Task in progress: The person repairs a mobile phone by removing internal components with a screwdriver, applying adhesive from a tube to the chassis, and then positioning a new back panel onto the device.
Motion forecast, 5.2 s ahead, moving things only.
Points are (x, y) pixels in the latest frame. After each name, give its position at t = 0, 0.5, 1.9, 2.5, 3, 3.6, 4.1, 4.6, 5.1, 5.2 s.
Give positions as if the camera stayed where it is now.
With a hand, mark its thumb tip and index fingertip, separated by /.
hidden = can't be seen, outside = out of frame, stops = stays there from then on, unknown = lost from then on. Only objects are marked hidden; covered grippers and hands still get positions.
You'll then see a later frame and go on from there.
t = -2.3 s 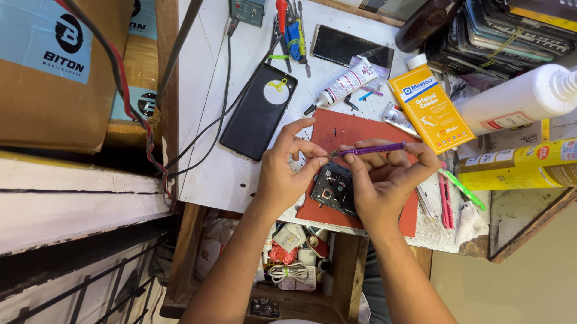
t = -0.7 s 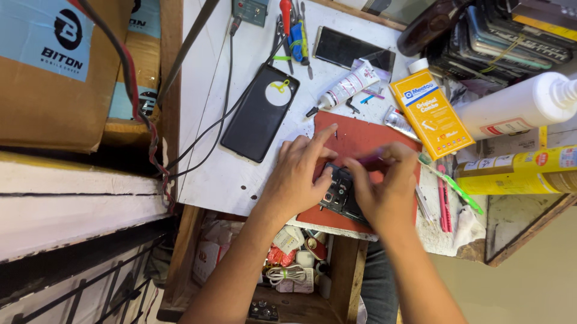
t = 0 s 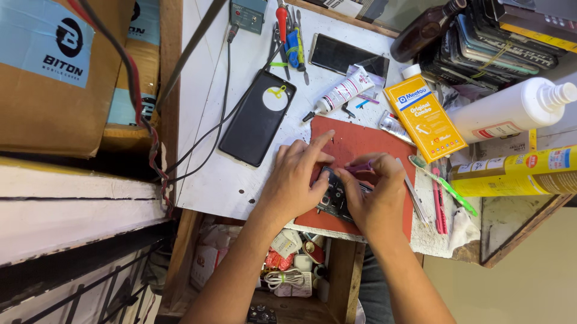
purple screwdriver: (359, 167) (369, 127) (356, 191) (343, 188) (339, 187) (350, 183) (370, 128) (377, 154) stops
left hand: (324, 176)/(329, 131) (326, 168)/(327, 133) (314, 171)/(334, 158) (314, 171)/(330, 160) (313, 167)/(330, 158) (313, 166)/(329, 159) (310, 160)/(329, 153) (333, 166)/(334, 157) (336, 172)/(334, 162) (339, 173)/(335, 165)
right hand: (342, 171)/(361, 167) (354, 134)/(391, 119) (339, 199)/(379, 192) (335, 195)/(367, 180) (331, 203)/(355, 190) (331, 190)/(353, 189) (357, 131)/(392, 121) (366, 156)/(410, 147) (366, 159)/(414, 155) (366, 161)/(413, 151)

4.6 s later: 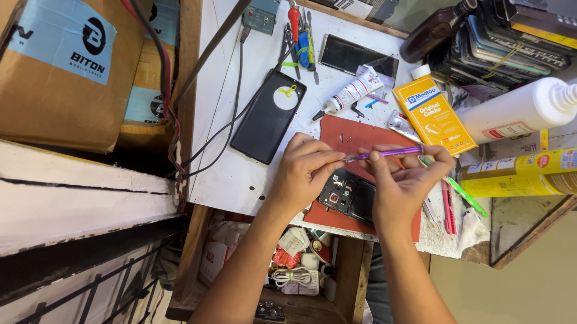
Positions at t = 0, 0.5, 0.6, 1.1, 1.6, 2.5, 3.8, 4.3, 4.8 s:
purple screwdriver: (386, 153) (387, 155) (386, 156) (376, 207) (371, 210) (365, 206) (395, 158) (384, 164) (390, 167)
left hand: (342, 164)/(343, 155) (345, 170)/(343, 161) (348, 172)/(344, 163) (343, 165)/(337, 170) (338, 159)/(333, 170) (335, 157)/(332, 171) (338, 171)/(340, 157) (340, 172)/(337, 168) (344, 184)/(343, 159)
right hand: (374, 155)/(418, 146) (375, 158)/(422, 153) (375, 160)/(422, 150) (359, 208)/(400, 209) (347, 210)/(387, 212) (345, 202)/(374, 205) (378, 160)/(424, 153) (371, 168)/(412, 163) (372, 171)/(417, 163)

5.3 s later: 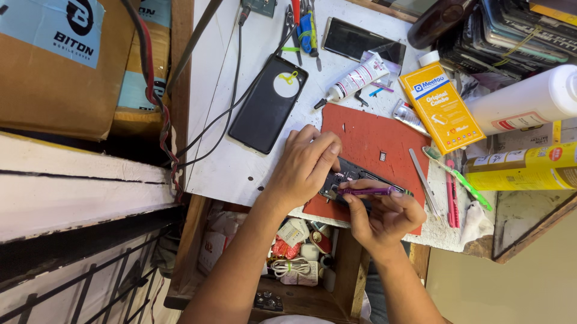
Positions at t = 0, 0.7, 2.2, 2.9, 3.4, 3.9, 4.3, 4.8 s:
purple screwdriver: (365, 191) (345, 190) (340, 172) (417, 139) stops
white adhesive tube: (358, 78) (358, 78) (358, 78) (374, 74) (489, 241) (467, 209) (412, 162) (402, 162)
left hand: (336, 146)/(335, 153) (337, 145)/(337, 151) (334, 143)/(341, 157) (358, 96)/(347, 78) (431, 252)/(449, 222) (333, 157)/(328, 168) (316, 141)/(307, 166) (311, 140)/(304, 162)
right hand: (349, 196)/(388, 195) (338, 201)/(363, 195) (330, 185)/(350, 179) (464, 210)/(480, 195) (458, 236)/(444, 217) (450, 205)/(460, 195) (394, 160)/(402, 158) (385, 162)/(396, 157)

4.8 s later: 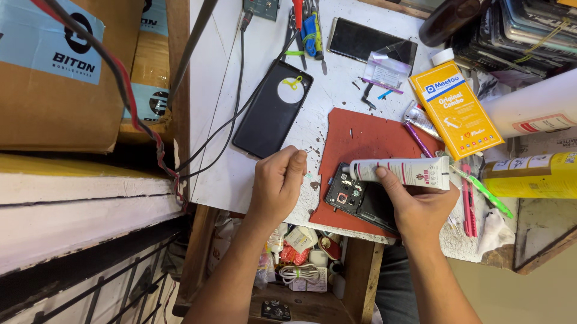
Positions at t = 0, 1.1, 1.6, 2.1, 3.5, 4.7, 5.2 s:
white adhesive tube: (399, 172) (384, 186) (380, 195) (387, 201) (421, 218) (451, 234) (467, 245)
right hand: (383, 171)/(394, 166) (370, 187)/(381, 178) (365, 198)/(376, 186) (371, 203)/(383, 191) (400, 218)/(414, 206) (426, 232)/(442, 220) (440, 239)/(455, 230)

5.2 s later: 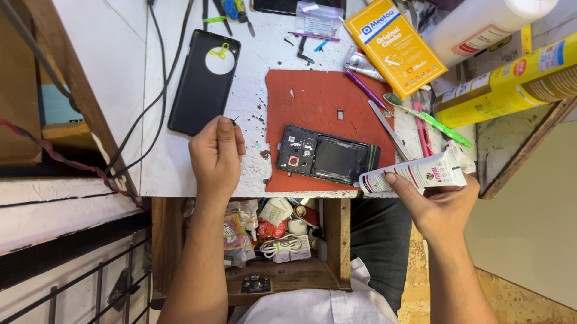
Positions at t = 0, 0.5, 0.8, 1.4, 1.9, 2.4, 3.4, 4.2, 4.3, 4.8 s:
white adhesive tube: (411, 175) (423, 178) (419, 178) (431, 180) (437, 172) (442, 152) (442, 149) (433, 143) (432, 142) (417, 137)
right hand: (393, 177)/(407, 164) (405, 179)/(418, 167) (401, 179)/(418, 163) (413, 180)/(428, 171) (418, 173)/(434, 161) (424, 150)/(438, 143) (422, 146)/(436, 141) (416, 140)/(435, 128) (414, 139)/(432, 129) (400, 134)/(416, 126)

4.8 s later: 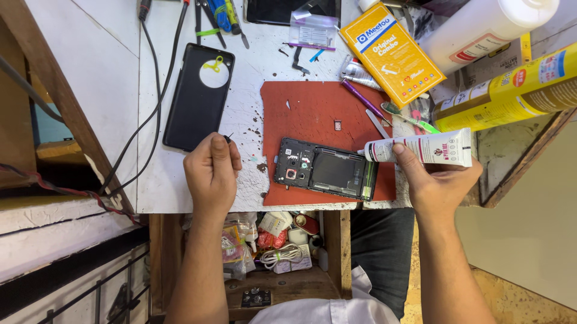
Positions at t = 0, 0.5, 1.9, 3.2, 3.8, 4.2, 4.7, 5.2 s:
white adhesive tube: (417, 149) (402, 144) (351, 125) (384, 132) (388, 158) (393, 155) (392, 151) (392, 136)
small black tube cap: (226, 139) (228, 139) (227, 139) (229, 134) (335, 171) (346, 164) (343, 158) (323, 145)
left hand: (219, 136)/(234, 160) (221, 136)/(235, 159) (238, 139)/(234, 125) (234, 139)/(232, 128) (340, 176)/(345, 160) (351, 171)/(355, 153) (348, 163)/(354, 147) (334, 157)/(334, 147)
right hand: (400, 146)/(416, 138) (385, 143)/(398, 137) (335, 128)/(347, 121) (368, 132)/(381, 115) (409, 157)/(386, 155) (412, 154)/(393, 151) (410, 151)/(392, 147) (390, 139)/(383, 130)

